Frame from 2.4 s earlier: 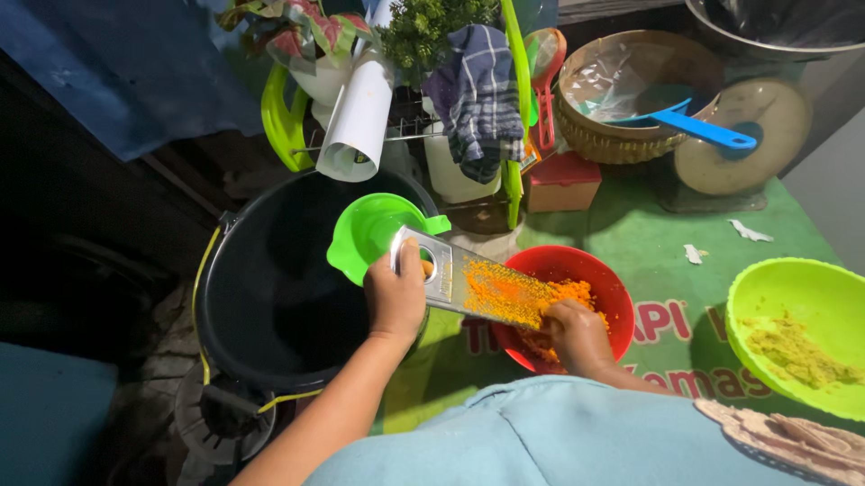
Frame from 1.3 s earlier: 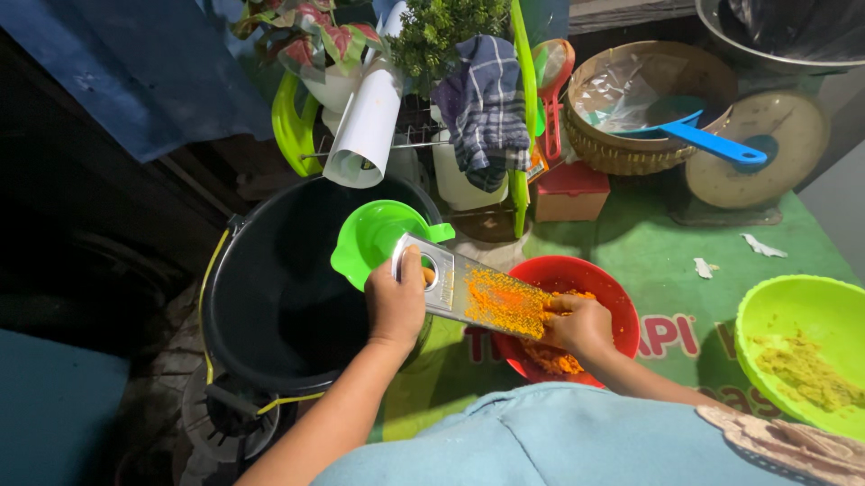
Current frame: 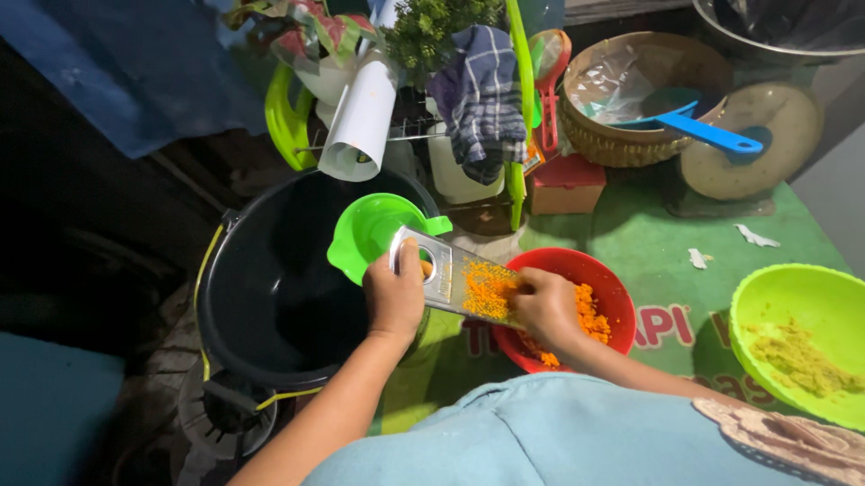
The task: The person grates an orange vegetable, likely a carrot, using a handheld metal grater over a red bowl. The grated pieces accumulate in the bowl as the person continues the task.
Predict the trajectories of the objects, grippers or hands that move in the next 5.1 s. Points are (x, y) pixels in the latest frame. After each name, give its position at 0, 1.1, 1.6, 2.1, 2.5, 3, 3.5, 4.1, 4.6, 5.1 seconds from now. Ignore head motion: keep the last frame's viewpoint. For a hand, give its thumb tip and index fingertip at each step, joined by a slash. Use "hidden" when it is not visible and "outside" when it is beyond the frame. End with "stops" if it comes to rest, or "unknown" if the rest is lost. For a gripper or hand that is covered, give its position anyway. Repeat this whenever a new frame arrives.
small orange vegetable piece: (518, 290) (521, 288) (521, 294) (522, 295) (566, 299) hidden hidden hidden hidden hidden
left hand: (412, 242)/(425, 266) (409, 244)/(424, 265) (411, 244)/(426, 268) (412, 244)/(426, 269) (411, 238)/(425, 260) (431, 223)/(431, 255) (428, 226)/(429, 253) (424, 226)/(425, 250) (419, 227)/(421, 251) (416, 229)/(418, 253)
right hand: (511, 296)/(511, 286) (512, 287)/(516, 284) (522, 304)/(515, 298) (513, 299)/(505, 291) (565, 312)/(561, 298) (563, 341)/(552, 331) (554, 329)/(538, 283) (556, 298)/(556, 282) (569, 305)/(568, 285) (570, 334)/(568, 328)

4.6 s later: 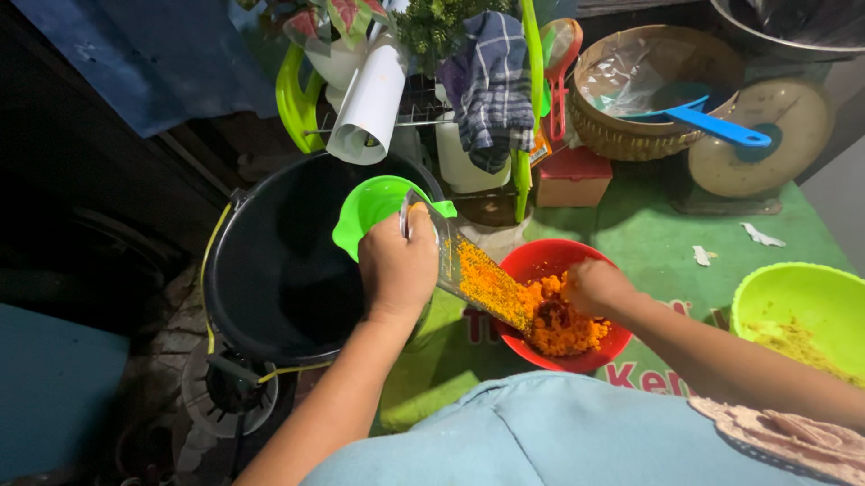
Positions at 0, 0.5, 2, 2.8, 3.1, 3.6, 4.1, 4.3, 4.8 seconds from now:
small orange vegetable piece: hidden hidden hidden hidden hidden (551, 283) (534, 286) (512, 277) (507, 269)
left hand: (422, 205)/(423, 230) (419, 208)/(421, 232) (408, 212)/(418, 242) (408, 210)/(421, 240) (410, 213)/(424, 240) (406, 221)/(421, 250) (403, 225)/(420, 250) (405, 224)/(420, 250) (410, 228)/(425, 248)
right hand: (568, 295)/(568, 276) (568, 324)/(566, 318) (565, 320)/(563, 313) (585, 302)/(574, 288) (582, 309)/(578, 298) (544, 290)/(540, 279) (528, 289)/(527, 284) (508, 283)/(509, 277) (506, 280)/(505, 274)

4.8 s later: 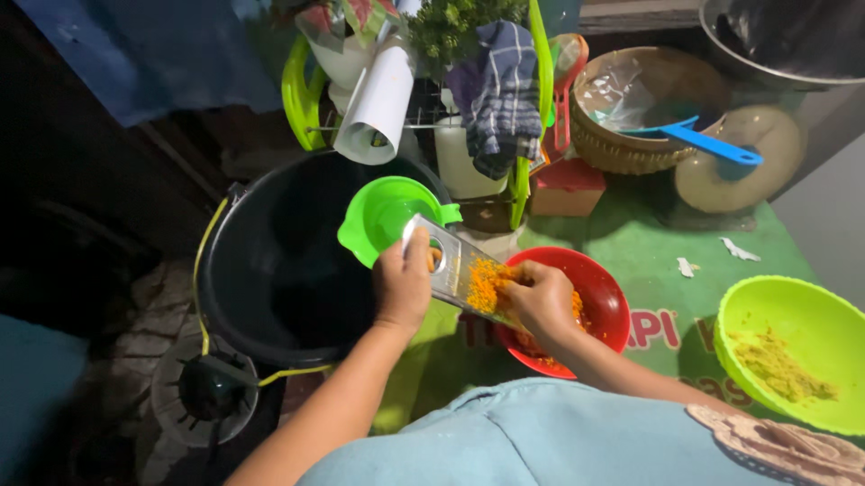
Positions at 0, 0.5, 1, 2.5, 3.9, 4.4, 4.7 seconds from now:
flat metal hand grater: (474, 278) (467, 280) (466, 287) (458, 275) stops
small orange vegetable piece: (510, 277) (513, 281) (541, 291) (509, 271) (501, 262) (545, 277) (500, 275)
right hand: (509, 287)/(507, 282) (507, 294)/(504, 288) (536, 301)/(533, 291) (509, 280)/(505, 275) (496, 274)/(494, 270) (541, 282)/(539, 276) (502, 283)/(500, 271)

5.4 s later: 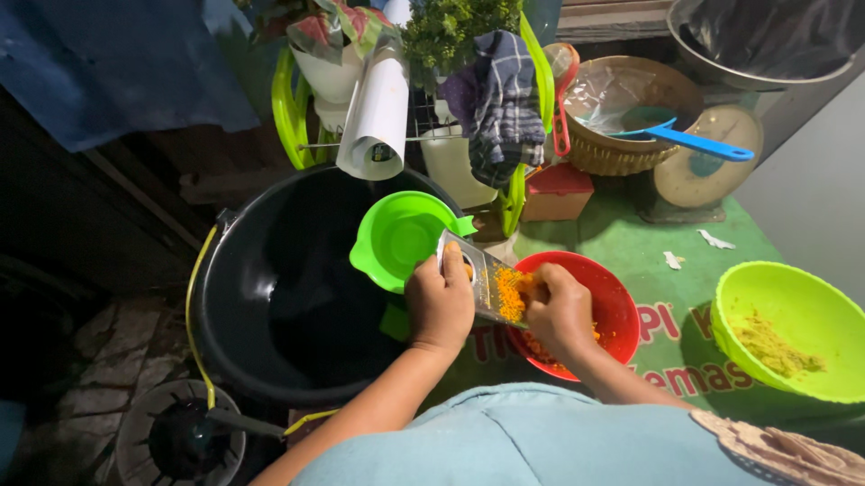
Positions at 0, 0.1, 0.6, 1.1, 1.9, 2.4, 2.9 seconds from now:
small orange vegetable piece: (531, 282) (551, 292) (556, 293) (563, 300) (521, 281) stops
right hand: (534, 293)/(536, 285) (549, 295)/(550, 282) (556, 299)/(550, 284) (558, 309)/(557, 294) (534, 299)/(527, 286) stops

